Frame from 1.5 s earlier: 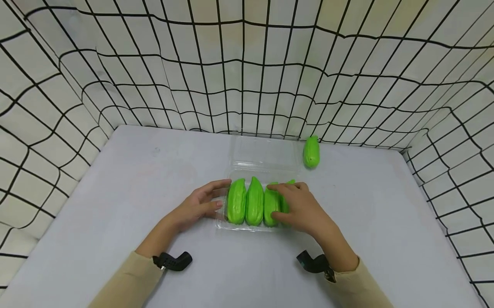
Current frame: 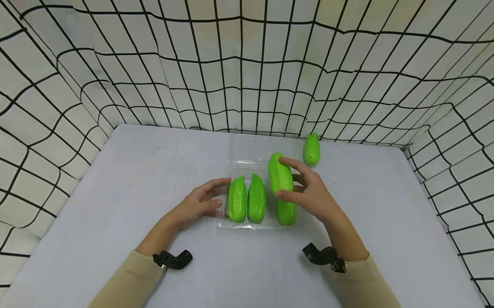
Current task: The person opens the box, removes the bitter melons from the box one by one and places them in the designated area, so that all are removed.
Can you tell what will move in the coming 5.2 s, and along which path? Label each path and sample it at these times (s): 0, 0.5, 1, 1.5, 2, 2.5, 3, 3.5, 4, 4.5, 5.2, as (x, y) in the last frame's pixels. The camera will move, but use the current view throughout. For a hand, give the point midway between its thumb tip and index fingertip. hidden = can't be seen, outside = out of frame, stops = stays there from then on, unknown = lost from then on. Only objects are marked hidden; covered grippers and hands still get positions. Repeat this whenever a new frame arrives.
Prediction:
green bitter melon: (280, 176) (284, 172) (284, 172) (292, 169) (300, 163) (308, 160) (315, 156) (324, 154) (330, 153) stops
right hand: (267, 176) (275, 167) (280, 164) (287, 161) (295, 155) (302, 152) (311, 148) (318, 145) stops

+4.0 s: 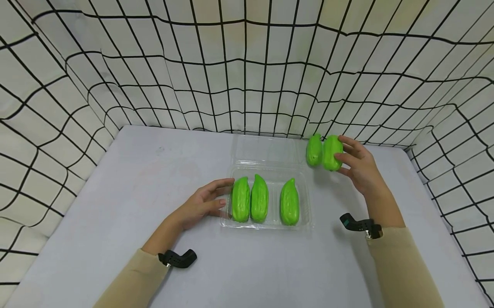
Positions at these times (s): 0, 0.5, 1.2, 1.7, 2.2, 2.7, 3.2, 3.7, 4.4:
right hand: (325, 144) (324, 143) (324, 145) (325, 144) (324, 145) (321, 146) (321, 145) (325, 146) (314, 144)

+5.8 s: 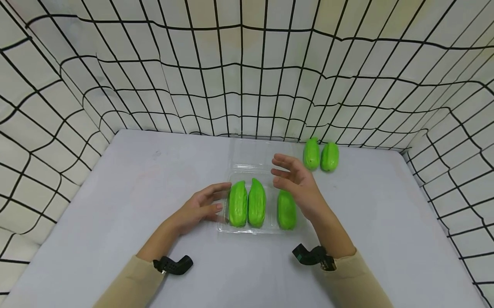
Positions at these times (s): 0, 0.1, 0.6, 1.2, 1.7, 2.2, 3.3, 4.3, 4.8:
green bitter melon: (257, 204) (257, 204) (257, 204) (257, 204) (257, 204) (256, 204) (257, 192) (268, 183) (274, 177)
right hand: (266, 168) (264, 168) (259, 172) (252, 180) (243, 187) (236, 197) (240, 192) (253, 181) (260, 176)

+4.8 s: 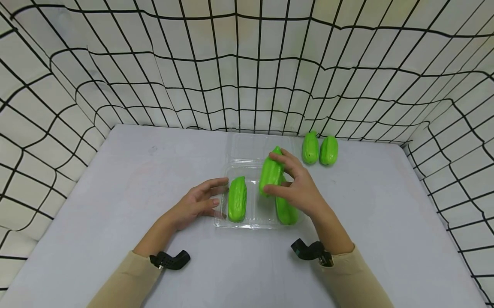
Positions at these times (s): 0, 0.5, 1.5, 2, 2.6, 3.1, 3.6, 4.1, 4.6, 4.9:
green bitter melon: (272, 173) (277, 169) (288, 165) (294, 162) (304, 160) (310, 159) (316, 157) (320, 156) (324, 156) (328, 156)
right hand: (257, 172) (262, 168) (274, 162) (280, 159) (290, 156) (297, 154) (303, 152) (307, 152) (312, 151) (314, 151)

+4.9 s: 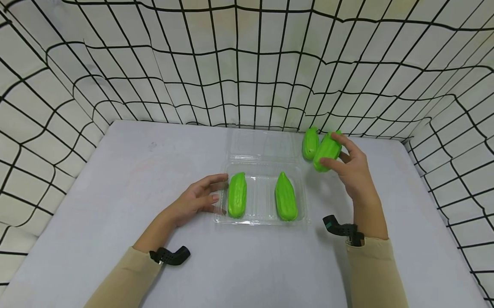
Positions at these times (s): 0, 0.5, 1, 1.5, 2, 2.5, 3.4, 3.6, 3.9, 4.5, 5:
green bitter melon: (328, 152) (333, 152) (332, 152) (345, 148) (349, 148) (350, 146) (348, 150) (349, 150) (348, 151) stops
right hand: (315, 147) (319, 146) (320, 146) (332, 139) stops

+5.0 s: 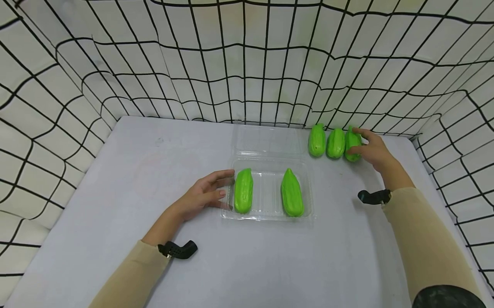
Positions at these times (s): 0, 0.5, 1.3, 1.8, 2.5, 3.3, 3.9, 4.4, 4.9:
green bitter melon: (292, 194) (292, 194) (292, 194) (292, 194) (292, 194) (284, 194) (283, 190) (284, 186) (292, 181)
right hand: (340, 139) (342, 138) (324, 135) (295, 162) (276, 177) (263, 191) (264, 189) (267, 182) (278, 176)

